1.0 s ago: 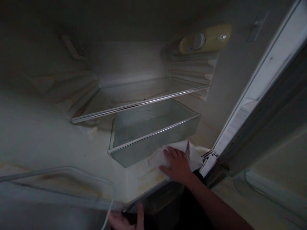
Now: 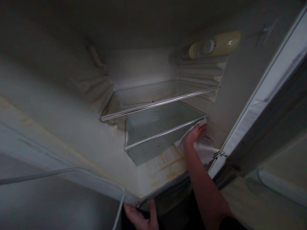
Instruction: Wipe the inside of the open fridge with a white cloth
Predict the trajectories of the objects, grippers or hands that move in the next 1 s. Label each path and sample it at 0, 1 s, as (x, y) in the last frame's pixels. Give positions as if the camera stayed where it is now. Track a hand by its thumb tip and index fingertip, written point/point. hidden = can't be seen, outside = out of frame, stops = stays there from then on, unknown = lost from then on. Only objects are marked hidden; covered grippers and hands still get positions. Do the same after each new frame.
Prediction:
white cloth: (199, 142) (176, 145)
left hand: (153, 197)/(127, 196) (145, 207)/(129, 204)
right hand: (198, 125)/(205, 125) (159, 156)/(159, 141)

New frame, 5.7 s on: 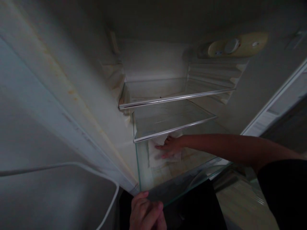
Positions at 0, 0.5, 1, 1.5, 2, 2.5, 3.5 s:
white cloth: (162, 152) (158, 158) (190, 142) (173, 158) (159, 168) (197, 144) (159, 169)
right hand: (164, 160)/(157, 148) (157, 167)/(147, 146) (190, 150)/(181, 131) (181, 172)/(161, 146) (169, 183)/(148, 157) (206, 159)/(186, 134) (154, 195)/(143, 177)

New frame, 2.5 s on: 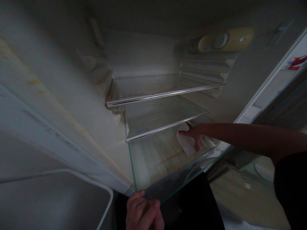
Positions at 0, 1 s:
white cloth: (190, 140) (155, 167)
right hand: (200, 153)/(180, 130) (151, 193)/(139, 177)

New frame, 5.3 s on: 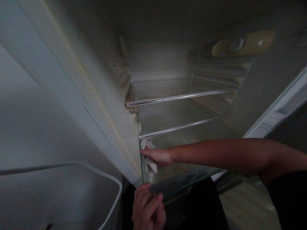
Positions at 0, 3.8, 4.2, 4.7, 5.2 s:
white cloth: (149, 158) (150, 193) (215, 158) (209, 158) (174, 181)
clear greenish crisper drawer: (181, 158) (182, 160) (181, 162) (176, 162) (173, 162)
left hand: (154, 198)/(162, 198) (156, 197)/(141, 191) (157, 193)/(148, 195) unknown
right hand: (139, 150)/(134, 158) outside/(167, 221) (205, 166)/(217, 166) (204, 155)/(214, 164) (169, 207)/(183, 186)

